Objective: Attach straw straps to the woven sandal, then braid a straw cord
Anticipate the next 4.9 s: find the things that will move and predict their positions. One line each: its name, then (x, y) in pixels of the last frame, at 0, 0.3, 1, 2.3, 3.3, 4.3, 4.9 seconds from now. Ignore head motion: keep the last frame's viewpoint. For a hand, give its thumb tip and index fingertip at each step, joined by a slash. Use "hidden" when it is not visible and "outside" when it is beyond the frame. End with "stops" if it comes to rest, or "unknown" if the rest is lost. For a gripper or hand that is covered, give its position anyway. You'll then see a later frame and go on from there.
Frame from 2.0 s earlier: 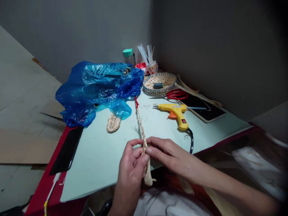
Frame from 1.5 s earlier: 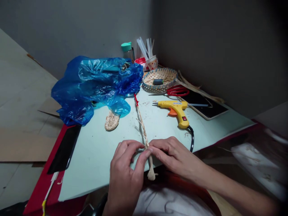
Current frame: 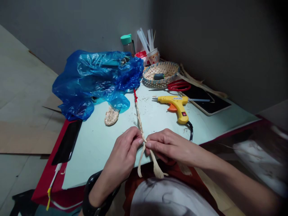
left hand: (141, 136)/(141, 146) (141, 140)/(141, 149) (143, 150)/(142, 153) (152, 144)/(157, 139) (153, 151)/(157, 142) (154, 153)/(138, 131) (142, 166)/(146, 155)
right hand: (146, 143)/(148, 157) (146, 144)/(151, 158) (145, 144)/(156, 160) (154, 152)/(156, 166) (157, 152)/(152, 143) (150, 147)/(149, 141) (150, 148)/(154, 156)

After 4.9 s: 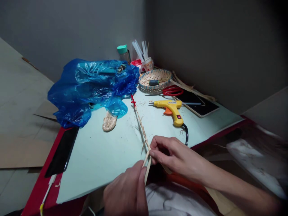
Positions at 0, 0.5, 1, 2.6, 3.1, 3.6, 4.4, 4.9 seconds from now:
wide straw husk strip: (195, 92) (195, 92) (195, 92) hidden (192, 85) (184, 131) (157, 154) (158, 155)
left hand: (142, 170)/(145, 158) (165, 186)/(161, 167) (154, 149)/(154, 147) unknown
right hand: (149, 151)/(153, 159) (151, 151)/(154, 158) (155, 150)/(157, 159) (176, 89)/(178, 90) (181, 71)/(183, 71) (167, 102)/(172, 109) (158, 157)/(163, 165) (161, 161)/(161, 167)

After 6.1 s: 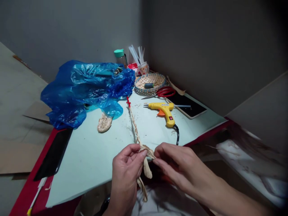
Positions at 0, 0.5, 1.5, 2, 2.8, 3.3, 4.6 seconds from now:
wide straw husk strip: (153, 156) (158, 165) (149, 153) (161, 167) (158, 165) (158, 163) (161, 171)
left hand: (151, 149)/(145, 149) (149, 150)/(144, 150) (152, 151)/(150, 155) (151, 150)/(149, 154) (151, 151)/(150, 148) (149, 151)/(148, 153) (144, 152)/(142, 159)
right hand: (155, 160)/(160, 167) (158, 160)/(156, 163) (153, 150)/(153, 155) (148, 156)/(152, 152) (147, 154)/(151, 153) (149, 151)/(151, 157) (198, 74)/(191, 74)

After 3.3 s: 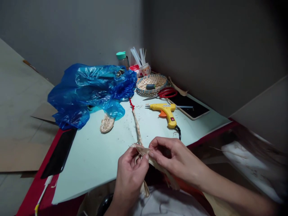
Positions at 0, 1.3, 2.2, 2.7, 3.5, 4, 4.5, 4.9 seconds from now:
braided straw cord: (139, 134) (136, 137) (137, 132) (140, 132) (142, 130) (141, 131) (144, 128) (141, 131)
wide straw husk strip: (158, 164) (162, 172) (168, 150) (156, 157) (152, 149) (155, 150) hidden hidden
thin straw husk piece: hidden (207, 60) (187, 96) stops
left hand: (150, 152)/(149, 154) (145, 153)/(143, 160) (145, 147)/(139, 142) (150, 147)/(147, 148) (153, 146)/(150, 146) (151, 145)/(148, 146) (157, 144)/(153, 144) (152, 149)/(150, 148)
right hand: (150, 152)/(152, 158) (198, 75)/(192, 75) (164, 149)/(169, 155) (159, 158)/(160, 178) (157, 152)/(159, 163) (159, 151)/(154, 143) (163, 159)/(161, 170) (156, 164)/(149, 171)

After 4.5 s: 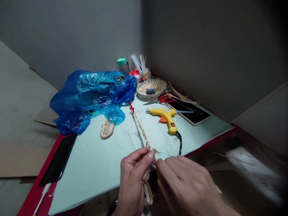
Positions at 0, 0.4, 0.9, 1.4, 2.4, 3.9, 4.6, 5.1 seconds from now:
braided straw cord: (144, 134) (140, 138) (136, 140) (137, 141) (140, 141) (136, 145) (137, 146) (139, 145)
left hand: (157, 151)/(153, 151) (151, 157)/(150, 156) (143, 160)/(142, 155) (138, 177)/(142, 164) (147, 160)/(144, 163) (146, 169)/(141, 163) (148, 193)/(152, 179) (144, 167)/(142, 161)
right hand: (164, 168)/(161, 180) (156, 174)/(150, 180) (144, 162)/(138, 163) (143, 163)/(144, 177) (147, 162)/(148, 173) (141, 168)/(139, 170) (143, 169)/(137, 179) (146, 175)/(139, 182)

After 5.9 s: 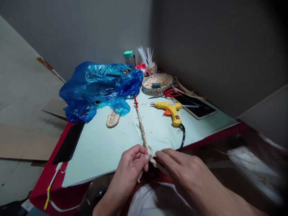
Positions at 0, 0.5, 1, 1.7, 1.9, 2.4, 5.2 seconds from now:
braided straw cord: (143, 134) (144, 135) (142, 135) (142, 134) (143, 134) (148, 135) (128, 121)
left hand: (152, 152)/(149, 160) (152, 155)/(152, 166) (151, 156)/(152, 164) (149, 171)/(149, 162) (155, 174)/(158, 168) (159, 156)/(159, 152) unknown
right hand: (173, 174)/(159, 172) (164, 180)/(149, 173) (149, 161)/(147, 166) (150, 155)/(148, 168) (149, 156)/(146, 166) (157, 157)/(155, 170) (146, 95)/(144, 97)

